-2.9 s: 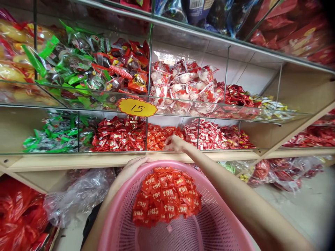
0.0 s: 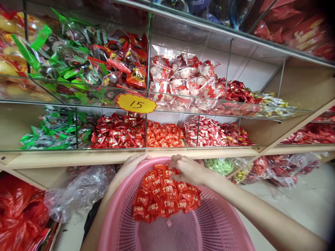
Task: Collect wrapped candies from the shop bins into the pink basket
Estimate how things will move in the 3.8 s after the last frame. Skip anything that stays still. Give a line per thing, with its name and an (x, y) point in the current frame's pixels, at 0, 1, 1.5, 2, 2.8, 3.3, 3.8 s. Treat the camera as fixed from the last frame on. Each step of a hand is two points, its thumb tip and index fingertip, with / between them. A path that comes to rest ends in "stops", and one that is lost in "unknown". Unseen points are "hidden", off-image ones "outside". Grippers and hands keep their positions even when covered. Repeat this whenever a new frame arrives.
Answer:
orange-red wrapped candy: hidden hidden hidden (167, 142) (157, 161) (155, 163) (153, 161)
right hand: (172, 178)/(171, 172) (168, 147)/(165, 144) (167, 147)/(164, 147) (166, 142)/(168, 141) (152, 164)/(154, 161) (156, 161)/(162, 165) (150, 164)/(153, 158)

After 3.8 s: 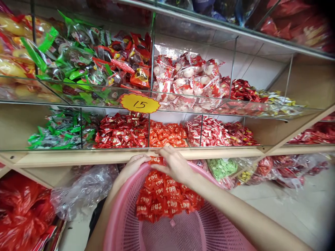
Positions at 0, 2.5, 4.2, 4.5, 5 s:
orange-red wrapped candy: hidden hidden (199, 179) (188, 189) (183, 187)
right hand: (154, 163)/(156, 157) (182, 178)/(189, 176) (198, 183)/(196, 180) (192, 190)/(193, 191) (188, 189)/(187, 189)

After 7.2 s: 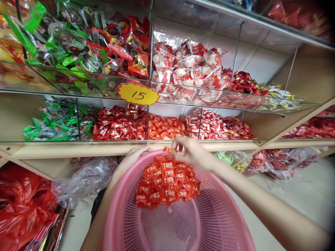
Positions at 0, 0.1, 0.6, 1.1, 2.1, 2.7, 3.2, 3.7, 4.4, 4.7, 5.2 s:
orange-red wrapped candy: (169, 150) (166, 179) (157, 195) (153, 192) hidden hidden hidden hidden hidden hidden hidden
orange-red wrapped candy: hidden hidden hidden hidden hidden (181, 137) (156, 154) (152, 156) (165, 167) (156, 192) (150, 193)
left hand: (150, 146)/(152, 151) (150, 146)/(152, 151) (150, 146)/(152, 151) (149, 146)/(151, 151) (149, 146)/(152, 150) (149, 146)/(152, 150) (152, 150)/(153, 154) (153, 152)/(150, 155) (149, 146)/(153, 149) stops
right hand: (174, 155)/(175, 152) (169, 179)/(168, 177) (160, 195)/(162, 197) (158, 194)/(158, 196) (180, 137)/(180, 131) (181, 143)/(179, 136) (158, 159)/(159, 155) (155, 161)/(155, 155) (170, 171)/(165, 165) (160, 194)/(160, 195) (152, 196)/(154, 197)

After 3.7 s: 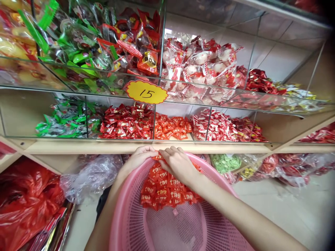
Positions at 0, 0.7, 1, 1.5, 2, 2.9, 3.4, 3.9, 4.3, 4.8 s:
orange-red wrapped candy: (158, 156) (172, 168) (162, 193) (155, 194) (155, 195) hidden hidden hidden hidden hidden
orange-red wrapped candy: hidden hidden hidden hidden hidden hidden hidden hidden (184, 133) (205, 136)
left hand: (159, 152)/(156, 155) (155, 146)/(159, 149) stops
right hand: (161, 161)/(160, 155) (177, 173)/(171, 166) (166, 196)/(166, 196) (158, 197)/(160, 198) (158, 196)/(162, 199) (173, 142)/(173, 144) (186, 139)/(182, 135) (186, 139)/(184, 138) (180, 138)/(180, 136) (205, 138)/(206, 139)

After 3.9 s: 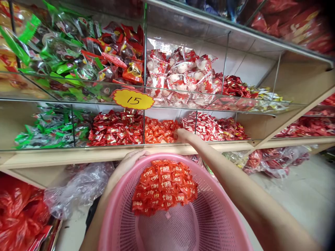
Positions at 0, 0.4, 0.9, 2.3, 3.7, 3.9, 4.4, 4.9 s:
orange-red wrapped candy: hidden (174, 136) (191, 138) (196, 176) (192, 178) stops
right hand: (177, 142)/(174, 140) (170, 141)/(171, 139) (192, 140)/(193, 141) (195, 181)/(194, 175) (184, 142)/(181, 142) (174, 135)/(171, 135) (171, 142)/(168, 138) (170, 143)/(166, 140)

